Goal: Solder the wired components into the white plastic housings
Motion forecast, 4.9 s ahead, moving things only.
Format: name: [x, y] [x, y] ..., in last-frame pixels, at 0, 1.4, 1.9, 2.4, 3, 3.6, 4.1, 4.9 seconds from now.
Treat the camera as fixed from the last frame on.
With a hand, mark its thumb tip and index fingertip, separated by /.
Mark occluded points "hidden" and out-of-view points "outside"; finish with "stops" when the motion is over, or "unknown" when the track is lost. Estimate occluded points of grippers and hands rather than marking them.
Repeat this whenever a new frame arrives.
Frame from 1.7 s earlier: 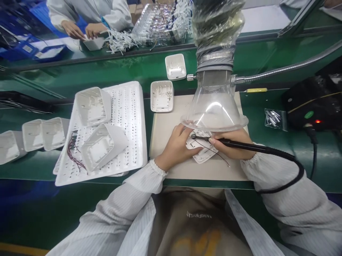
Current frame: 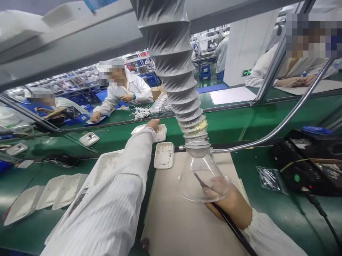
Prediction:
black soldering iron: [220, 210] hidden hidden [227, 212] [228, 216] [228, 224] [222, 223] [222, 224]
white plastic housing: [141, 132] [122, 120] stops
white plastic housing: [160, 133] [160, 133] [160, 133] [165, 163] [174, 206] [189, 218] [187, 213] [186, 212]
thin wired component: hidden hidden hidden hidden [171, 240] [189, 225] [190, 220] [191, 220]
left hand: [165, 126]/[163, 123] [89, 188]/[95, 181] [78, 224]/[83, 216] unknown

